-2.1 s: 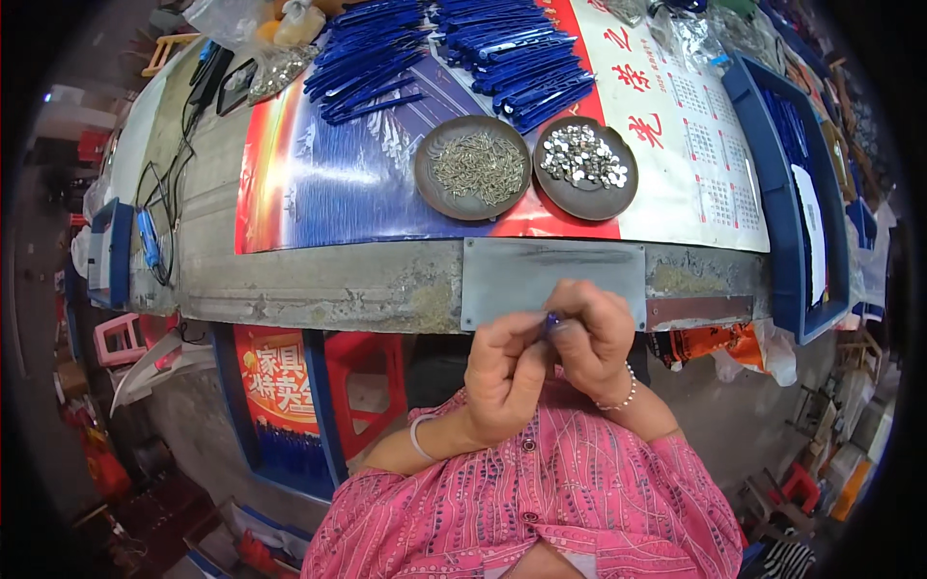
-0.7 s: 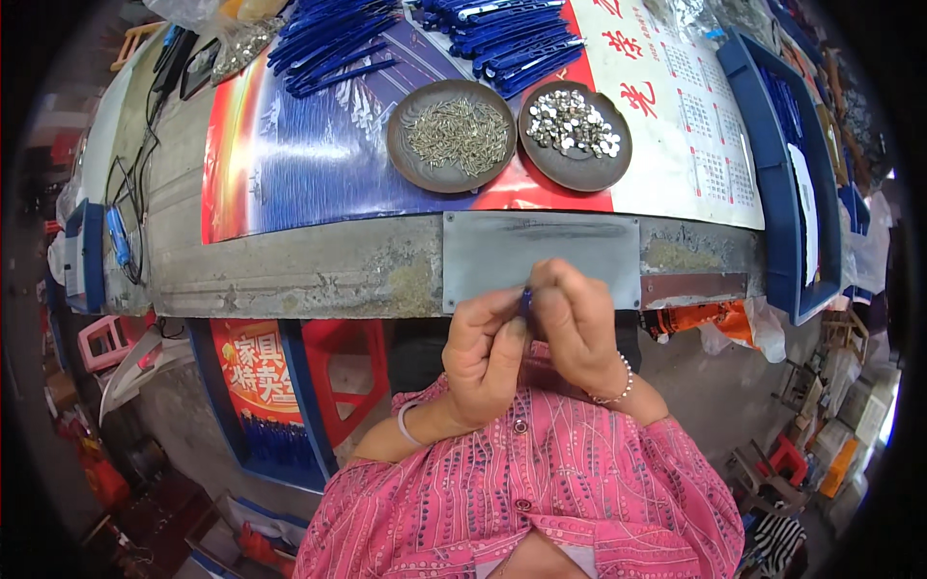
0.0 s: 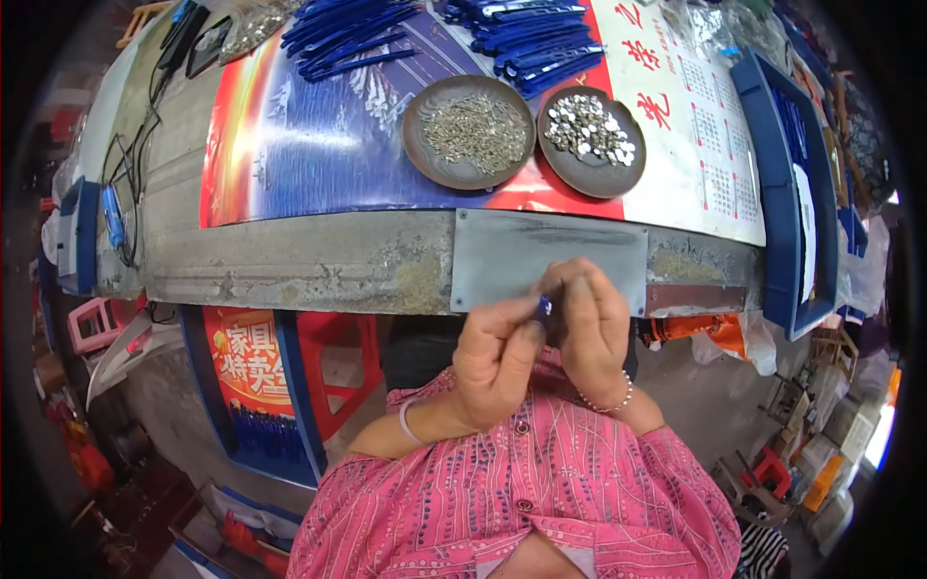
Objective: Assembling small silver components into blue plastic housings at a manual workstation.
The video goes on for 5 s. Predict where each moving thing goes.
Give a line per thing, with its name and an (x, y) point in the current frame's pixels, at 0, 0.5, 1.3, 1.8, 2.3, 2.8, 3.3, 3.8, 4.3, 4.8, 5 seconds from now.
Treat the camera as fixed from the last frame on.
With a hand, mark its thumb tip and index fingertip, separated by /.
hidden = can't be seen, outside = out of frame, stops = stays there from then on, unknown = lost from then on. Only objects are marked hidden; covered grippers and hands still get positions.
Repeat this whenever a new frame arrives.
blue plastic housing: (545, 308) (534, 323) (516, 307) (501, 300) (514, 305) (294, 355) (282, 435) hidden hidden hidden hidden
blue plastic housing: (364, 62) (364, 62) (364, 62) (364, 62) (364, 62) (364, 62) (364, 62) (364, 62) (364, 51) (418, 291) (429, 309)
left hand: (526, 337)/(525, 304) (516, 343)/(513, 312) (500, 330)/(495, 296) (484, 326)/(485, 302) (490, 330)/(491, 305) (299, 370)/(292, 356) (279, 428)/(276, 426) (345, 185)/(350, 156) (364, 58)/(361, 52) (411, 307)/(413, 283) (425, 322)/(431, 298)
right hand: (557, 286)/(551, 295) (526, 306)/(536, 302) (506, 298)/(514, 290) (499, 306)/(507, 295) (522, 289)/(517, 281) (469, 284)/(446, 281) (431, 352)/(433, 336) (490, 376)/(483, 356) (556, 360)/(557, 339) (490, 137)/(490, 117) (488, 132)/(492, 117)

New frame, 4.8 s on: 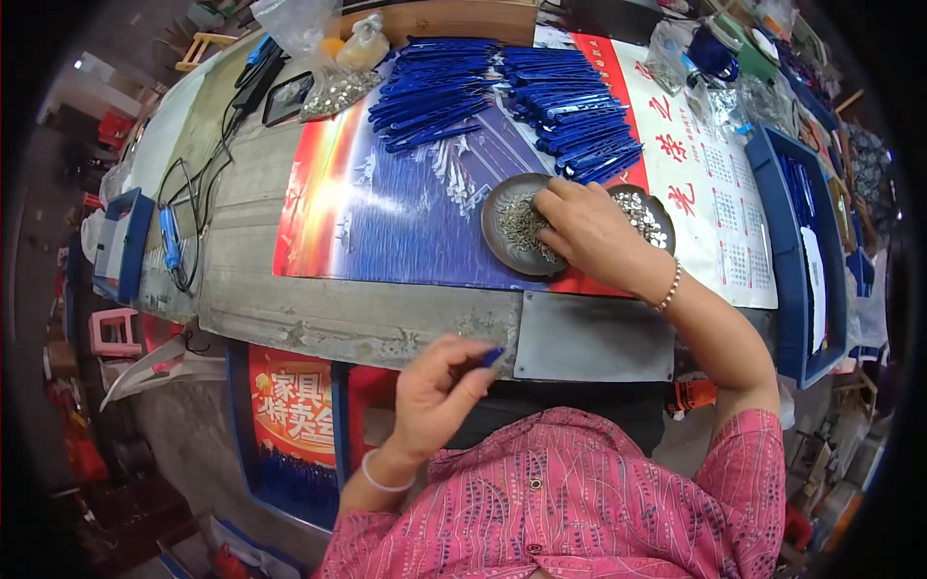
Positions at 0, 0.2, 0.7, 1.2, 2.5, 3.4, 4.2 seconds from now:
blue plastic housing: (488, 358) (496, 373) (507, 366) (525, 387) (513, 377) (491, 448) hidden
left hand: (482, 371)/(486, 350) (492, 384)/(499, 364) (502, 376)/(503, 361) (539, 404)/(549, 388) (554, 397)/(563, 383) (376, 533)/(417, 528) outside
right hand: (548, 229)/(549, 212) (546, 225)/(550, 212) (557, 214)/(563, 207) (578, 382)/(575, 365) (590, 397)/(593, 372) (647, 264)/(640, 252) (645, 260)/(639, 244)

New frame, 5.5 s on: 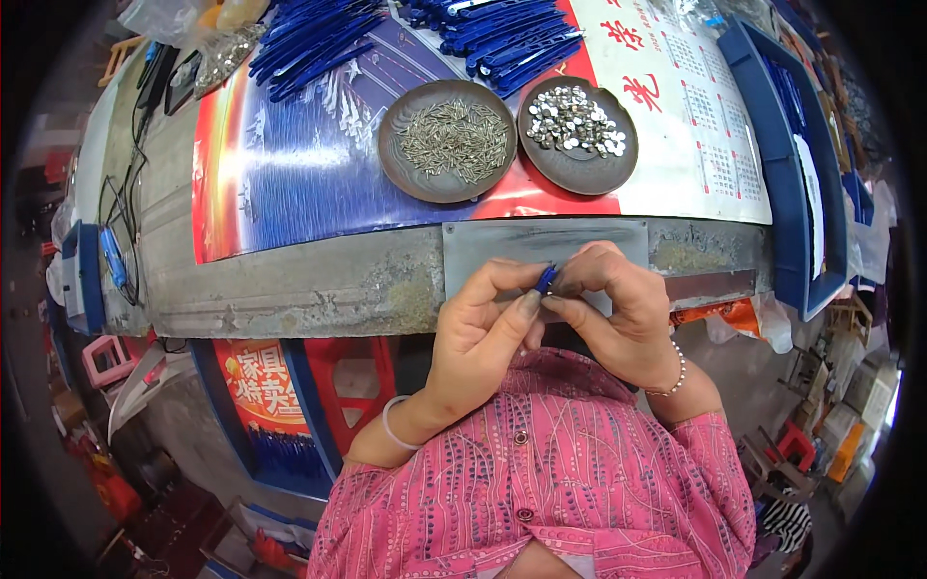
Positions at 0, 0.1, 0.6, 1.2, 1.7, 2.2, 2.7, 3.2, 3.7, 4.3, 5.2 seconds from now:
blue plastic housing: (545, 282) (549, 283) (546, 304) (534, 299) (549, 292) (559, 302) (534, 300) (560, 275) (559, 283) (558, 290) (560, 310)
left hand: (531, 299)/(544, 269) (535, 304)/(546, 276) (536, 330)/(539, 299) (527, 322)/(520, 288) (533, 320)/(544, 289) (546, 326)/(553, 294) (530, 327)/(523, 305) (544, 282)/(555, 261) (551, 256)/(582, 239) (538, 309)/(561, 280) (550, 337)/(558, 302)
right hand: (555, 299)/(572, 289) (555, 305)/(568, 295) (548, 316)/(568, 297) (535, 309)/(548, 286) (533, 298)/(555, 290) (586, 276)/(641, 221) (541, 312)/(611, 235) (676, 277)/(690, 253) (674, 276)/(680, 268) (621, 293)/(623, 276) (565, 324)/(575, 311)

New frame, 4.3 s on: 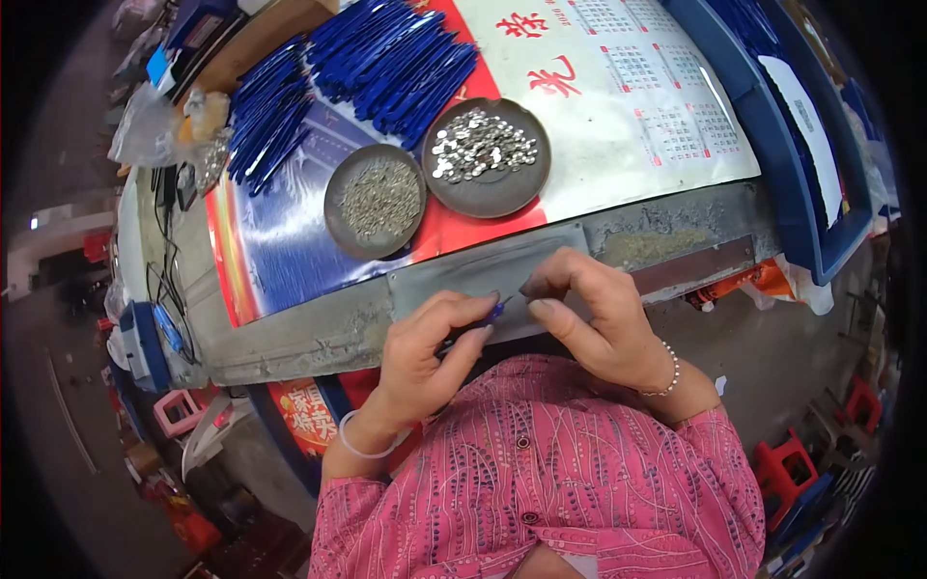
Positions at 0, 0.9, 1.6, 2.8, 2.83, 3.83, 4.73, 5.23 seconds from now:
blue plastic housing: (491, 314) (489, 334) (517, 343) (457, 365) (456, 365) (468, 340) (468, 344) (402, 382)
left hand: (478, 333)/(489, 305) (483, 360)/(482, 328) (499, 369)/(498, 341) (450, 335)/(468, 311) (448, 333)/(465, 313) (467, 364)/(453, 346) (466, 363)/(455, 342) (404, 392)/(383, 371)
right hand: (540, 310)/(543, 291) (496, 346)/(507, 332) (494, 352)/(516, 341) (509, 319)/(505, 315) (505, 321)/(503, 315) (465, 343)/(470, 337) (466, 335)/(471, 337) (427, 368)/(438, 347)

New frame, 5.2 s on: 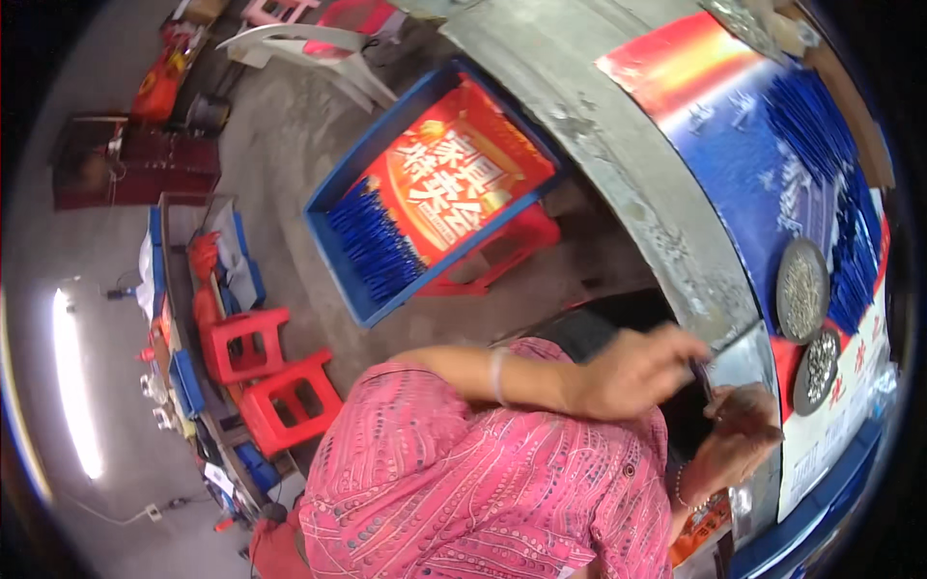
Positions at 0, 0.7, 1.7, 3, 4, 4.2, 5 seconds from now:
blue plastic housing: (700, 375) (383, 235) hidden hidden hidden hidden hidden
blue plastic housing: hidden hidden (801, 155) (739, 400) (726, 372) (720, 368) (747, 406)
left hand: (680, 373)/(702, 348) (385, 232)/(385, 224) (792, 154)/(797, 155) (727, 396)/(750, 392) (710, 419)/(730, 410) (701, 423)/(723, 415) (737, 402)/(755, 404)
right hand: (780, 445)/(738, 401) (717, 398)/(707, 386) (773, 430)/(784, 427) (778, 389)/(768, 401) (732, 433)/(743, 426) (735, 442)/(741, 432) (792, 418)/(814, 401)

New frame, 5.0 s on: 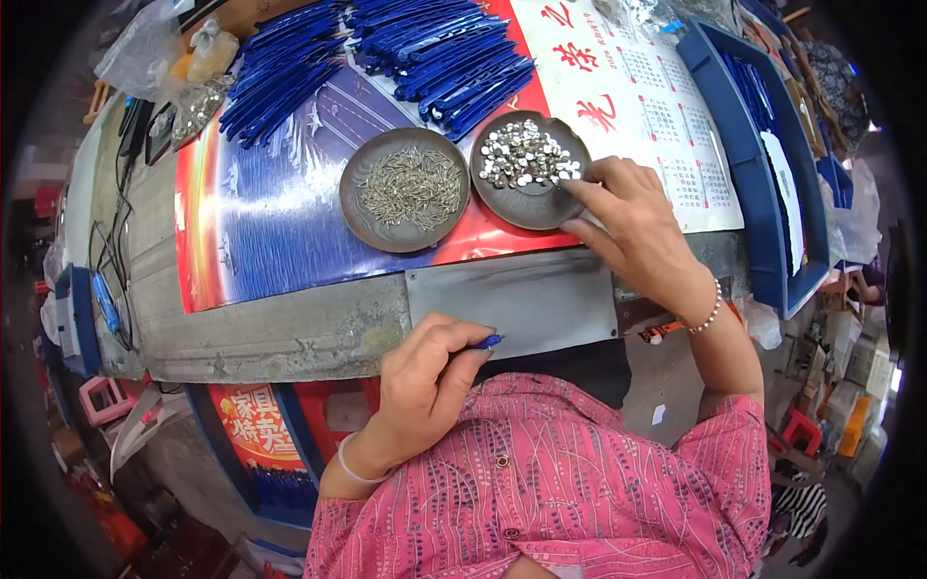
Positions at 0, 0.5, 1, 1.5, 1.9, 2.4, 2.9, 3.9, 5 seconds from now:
blue plastic housing: (485, 342) (477, 316) (509, 329) (501, 345) (509, 339) (524, 336) (495, 360) (503, 268) (506, 321)
left hand: (474, 352)/(483, 335) (472, 336)/(475, 307) (500, 357)/(503, 320) (504, 368)/(488, 347) (503, 365)/(498, 340) (513, 367)/(517, 338) (495, 364)/(479, 339) (550, 283)/(563, 265) (496, 341)/(498, 308)
right hand: (582, 227)/(576, 184) (564, 299)/(566, 281) (510, 351)/(526, 331) (499, 359)/(512, 337) (498, 351)/(516, 337) (526, 296)/(543, 291) (515, 375)/(572, 288) (645, 298)/(656, 286) (544, 343)/(553, 330)

